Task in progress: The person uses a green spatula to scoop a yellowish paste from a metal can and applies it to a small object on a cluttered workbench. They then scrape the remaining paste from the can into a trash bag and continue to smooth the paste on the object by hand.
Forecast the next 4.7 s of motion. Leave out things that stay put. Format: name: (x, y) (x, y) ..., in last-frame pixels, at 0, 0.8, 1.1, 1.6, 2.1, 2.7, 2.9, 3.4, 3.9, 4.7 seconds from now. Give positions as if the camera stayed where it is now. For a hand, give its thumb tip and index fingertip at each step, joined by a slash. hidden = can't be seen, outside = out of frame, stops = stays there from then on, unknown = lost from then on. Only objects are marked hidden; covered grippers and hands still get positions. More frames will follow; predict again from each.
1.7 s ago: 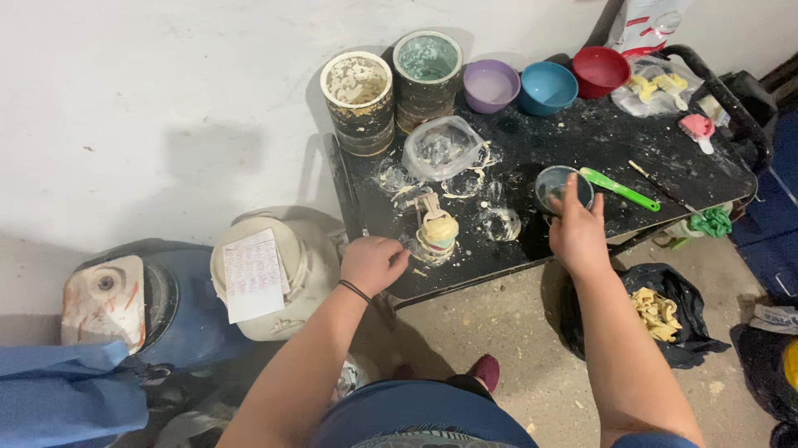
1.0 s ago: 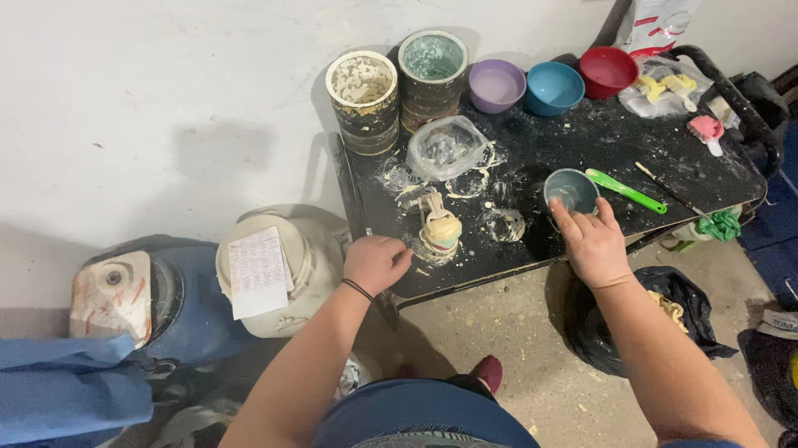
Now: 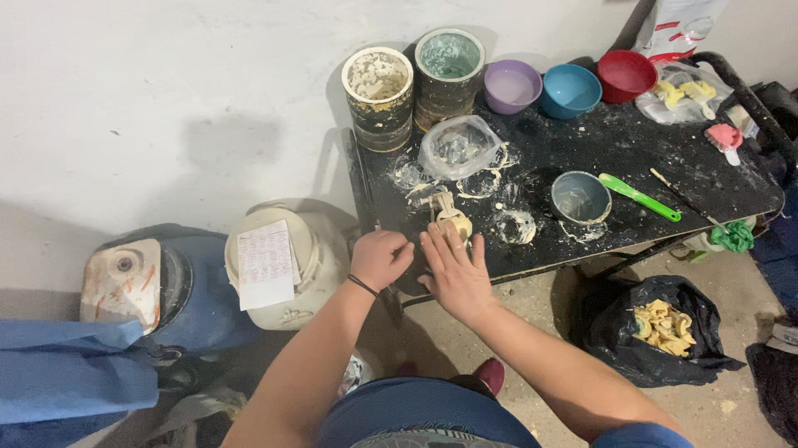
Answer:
right hand: (419, 277)/(425, 235) (458, 244)/(472, 201) (465, 235)/(474, 190) (466, 269)/(501, 214) (569, 228)/(579, 186) (585, 225)/(569, 199) (586, 223)/(568, 199) (578, 224)/(585, 191) (428, 271)/(422, 232) (464, 248)/(493, 201)

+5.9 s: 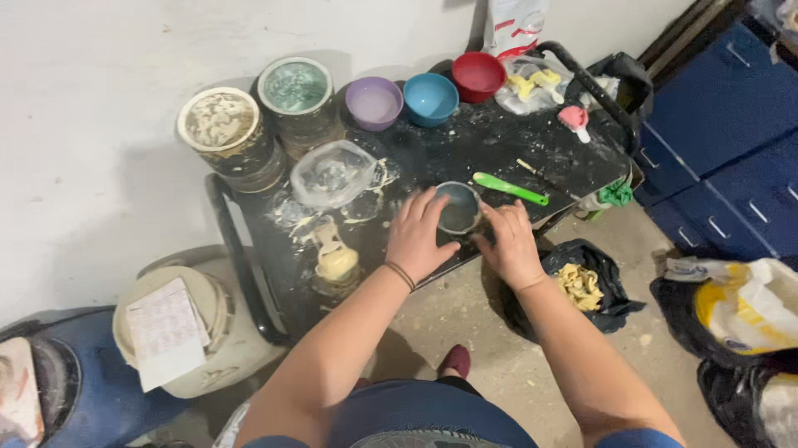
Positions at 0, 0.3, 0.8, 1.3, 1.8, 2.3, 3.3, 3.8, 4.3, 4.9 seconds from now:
grey mixing bowl: (456, 208) (472, 202) (471, 199) (471, 193) (463, 202) (564, 212) (647, 211) (643, 215) (678, 223) (691, 192)
green spatula: (510, 189) (510, 189) (510, 189) (498, 183) (492, 193) (588, 197) (684, 252) (701, 257) (684, 246) (698, 220)
left hand: (455, 247)/(445, 197) (468, 222)/(464, 163) (481, 230)/(458, 162) (486, 209)/(441, 169) (434, 205)/(427, 202) (537, 206)/(537, 190) (616, 193)/(617, 196) (611, 192)/(608, 196) (646, 202)/(642, 209) (672, 182)/(666, 183)
right hand: (477, 236)/(482, 204) (473, 257)/(462, 232) (491, 234)/(510, 180) (526, 197)/(517, 184) (497, 208)/(488, 205) (621, 198)/(607, 187) (705, 258)/(684, 268) (716, 275)/(718, 268) (717, 261)/(705, 243) (738, 233)/(731, 232)

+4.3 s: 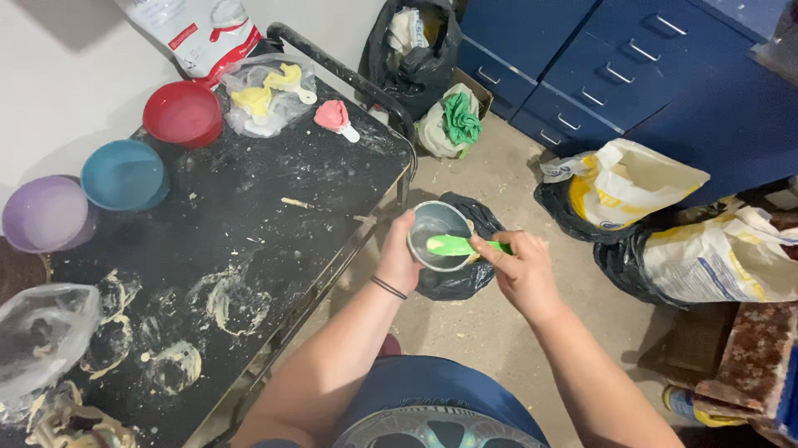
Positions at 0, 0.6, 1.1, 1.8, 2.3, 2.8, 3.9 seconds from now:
grey mixing bowl: (440, 235) (435, 212) (433, 190) (412, 223) (355, 274) (230, 343) (92, 148)
green spatula: (464, 246) (461, 217) (468, 212) (513, 208) (434, 297) (297, 329) (100, 212)
left hand: (414, 211)/(423, 210) (423, 187)/(428, 180) (413, 164)/(421, 160) (384, 198)/(397, 189) (310, 262)/(324, 242) (171, 374)/(183, 340) outside
right hand: (495, 253)/(474, 244) (493, 229)/(492, 225) (486, 237)/(474, 241) (521, 227)/(516, 230) (398, 301)/(399, 297) (280, 356)/(277, 351) (113, 191)/(112, 179)

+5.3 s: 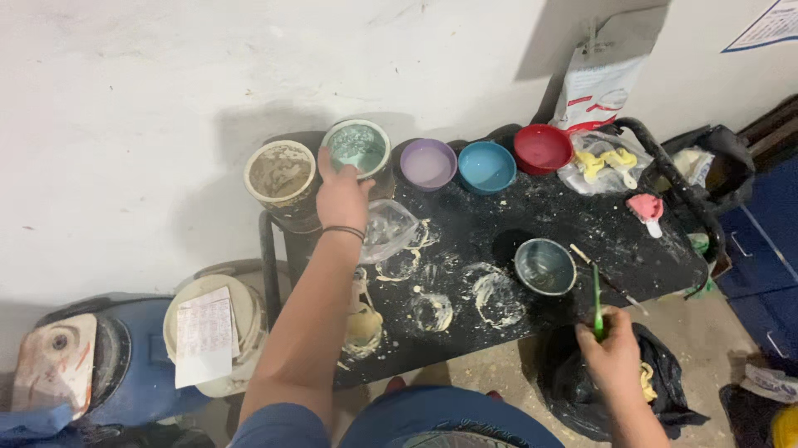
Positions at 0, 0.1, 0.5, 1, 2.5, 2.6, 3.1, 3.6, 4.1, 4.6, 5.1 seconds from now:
green spatula: (597, 302) (620, 304) (650, 287) (616, 287) (607, 289) (606, 290) (588, 302) (516, 283) (521, 278) (521, 295) (550, 284)
white-rimmed canister of green powder: (358, 158) (358, 160) (359, 145) (470, 240) (461, 241) (459, 240) (477, 273) (478, 274) (484, 280) (483, 275) (483, 273)
left hand: (366, 179)/(354, 191) (370, 186)/(358, 188) (372, 193)/(361, 195) (462, 283)/(448, 284) (462, 287)/(444, 243) (472, 280)/(451, 256) (477, 324)/(457, 293) (498, 330)/(486, 293) (510, 334)/(504, 300) (513, 327)/(504, 296) (518, 322)/(507, 292)
right hand: (580, 330)/(596, 319) (605, 332)/(614, 319) (637, 309)/(633, 298) (606, 311)/(600, 298) (603, 329)/(607, 313) (600, 328)/(607, 311) (616, 323)/(634, 316) (512, 283)/(506, 273) (522, 284)/(518, 276) (541, 285)/(532, 284) (585, 282)/(574, 280)

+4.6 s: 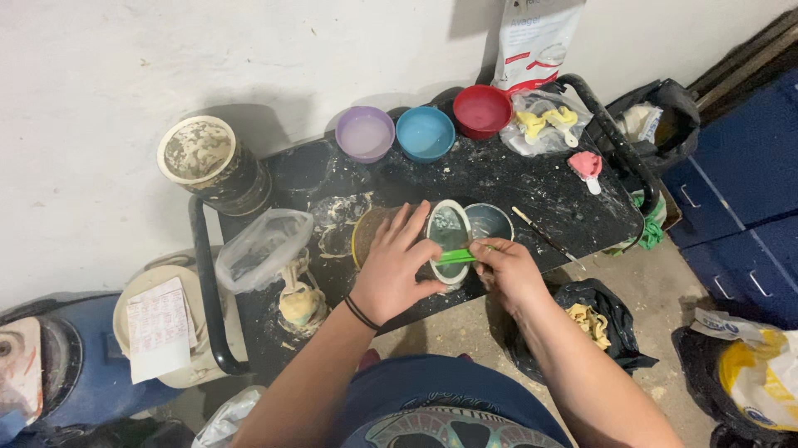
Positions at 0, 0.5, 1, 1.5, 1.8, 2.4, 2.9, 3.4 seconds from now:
green spatula: (456, 256) (481, 243) (501, 239) (453, 240) (457, 256) (473, 247) (513, 236) (454, 248)
left hand: (443, 288)/(432, 258) (447, 283)/(434, 254) (441, 277)/(425, 250) (451, 290)/(438, 264) (446, 288)/(433, 262) (447, 282)/(433, 256) (440, 271)/(422, 244) (449, 288)/(436, 262)
right hand: (474, 245)/(468, 245) (513, 238)/(504, 237) (521, 270)/(518, 256) (452, 244)/(448, 233) (462, 249)/(458, 250) (498, 239)/(492, 239) (523, 254)/(525, 241) (453, 248)/(446, 238)

